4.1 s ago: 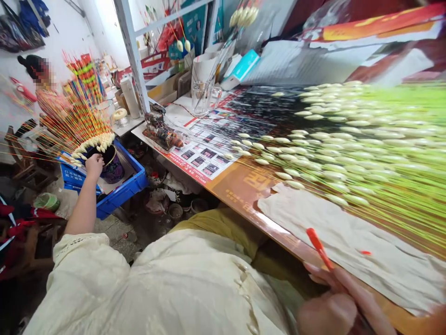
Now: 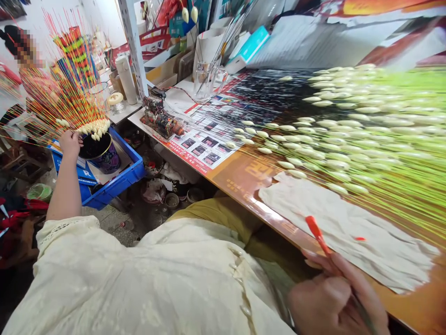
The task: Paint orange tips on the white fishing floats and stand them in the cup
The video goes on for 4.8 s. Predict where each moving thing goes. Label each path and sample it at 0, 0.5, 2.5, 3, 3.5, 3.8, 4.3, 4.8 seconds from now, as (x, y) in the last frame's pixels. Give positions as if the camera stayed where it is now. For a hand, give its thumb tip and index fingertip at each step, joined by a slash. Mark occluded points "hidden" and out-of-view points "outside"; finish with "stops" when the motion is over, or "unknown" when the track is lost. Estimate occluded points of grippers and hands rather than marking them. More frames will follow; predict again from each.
orange-tipped paintbrush: hidden (329, 261) outside outside outside outside outside outside
white fishing float with thin stem: (297, 173) (297, 173) (297, 173) (309, 147) (306, 143) (304, 171) (304, 187) (290, 186)

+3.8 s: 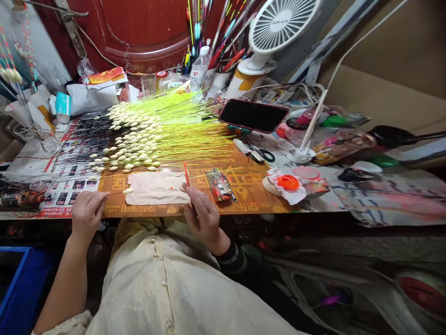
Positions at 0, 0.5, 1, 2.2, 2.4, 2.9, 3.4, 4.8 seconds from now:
orange-tipped paintbrush: (190, 189) (199, 201) (196, 202) (197, 188) (205, 186) (322, 205) (356, 185) (364, 195)
white fishing float with thin stem: (128, 191) (140, 195) (137, 197) (133, 190) (132, 188) (137, 186) (145, 185) (149, 185)
left hand: (105, 199)/(111, 194) (86, 203)/(97, 195) (88, 205)/(97, 198) (159, 195)/(168, 183) (186, 189)/(192, 181) (186, 184)/(192, 178) (186, 183)/(194, 175) (187, 183)/(195, 175)
right hand: (186, 207)/(188, 191) (192, 209)/(195, 194) (191, 210)/(193, 195) (192, 202)/(196, 184) (198, 199)/(204, 180) (315, 203)/(306, 190) (347, 175)/(321, 176) (371, 188)/(338, 182)

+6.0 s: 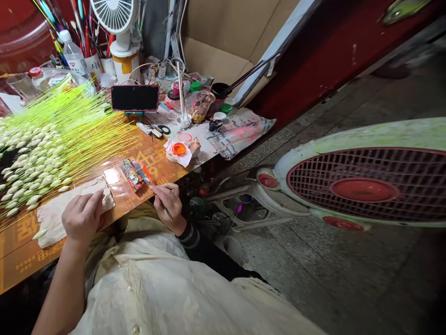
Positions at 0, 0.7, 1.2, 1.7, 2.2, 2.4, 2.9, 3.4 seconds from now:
orange-tipped paintbrush: (155, 188) (151, 191) (154, 190) (159, 188) (143, 201) stops
right hand: (156, 198)/(152, 187) (153, 201)/(147, 192) (154, 199)/(150, 189) (159, 195)/(154, 185) (145, 211)/(139, 202) (144, 209)/(139, 200) (142, 211)/(135, 202) (145, 208)/(139, 200)

